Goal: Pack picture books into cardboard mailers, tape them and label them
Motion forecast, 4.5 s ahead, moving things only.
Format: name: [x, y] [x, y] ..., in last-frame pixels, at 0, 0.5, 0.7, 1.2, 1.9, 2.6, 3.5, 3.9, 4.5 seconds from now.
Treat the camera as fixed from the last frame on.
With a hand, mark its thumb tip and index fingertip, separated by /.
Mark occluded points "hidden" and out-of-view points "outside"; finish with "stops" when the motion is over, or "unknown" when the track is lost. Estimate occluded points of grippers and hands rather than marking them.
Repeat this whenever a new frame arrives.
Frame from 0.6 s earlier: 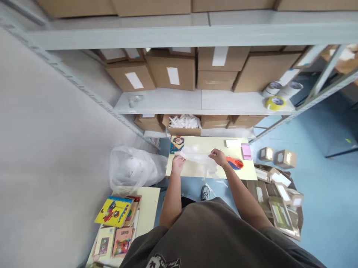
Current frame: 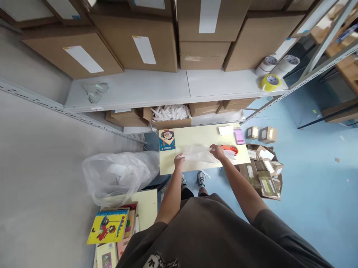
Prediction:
white translucent wrapping sheet: [197, 154] [190, 158] [191, 157] [197, 158] [193, 158] [192, 157] [201, 157] [198, 157] [194, 157]
right hand: [212, 152]/[210, 148] [203, 154]/[203, 148] [204, 154]/[207, 147] [205, 164]/[205, 159] [198, 170]/[195, 162] [205, 167]/[202, 161] [230, 150]/[232, 148] [214, 157]/[212, 153] [207, 158]/[208, 153]

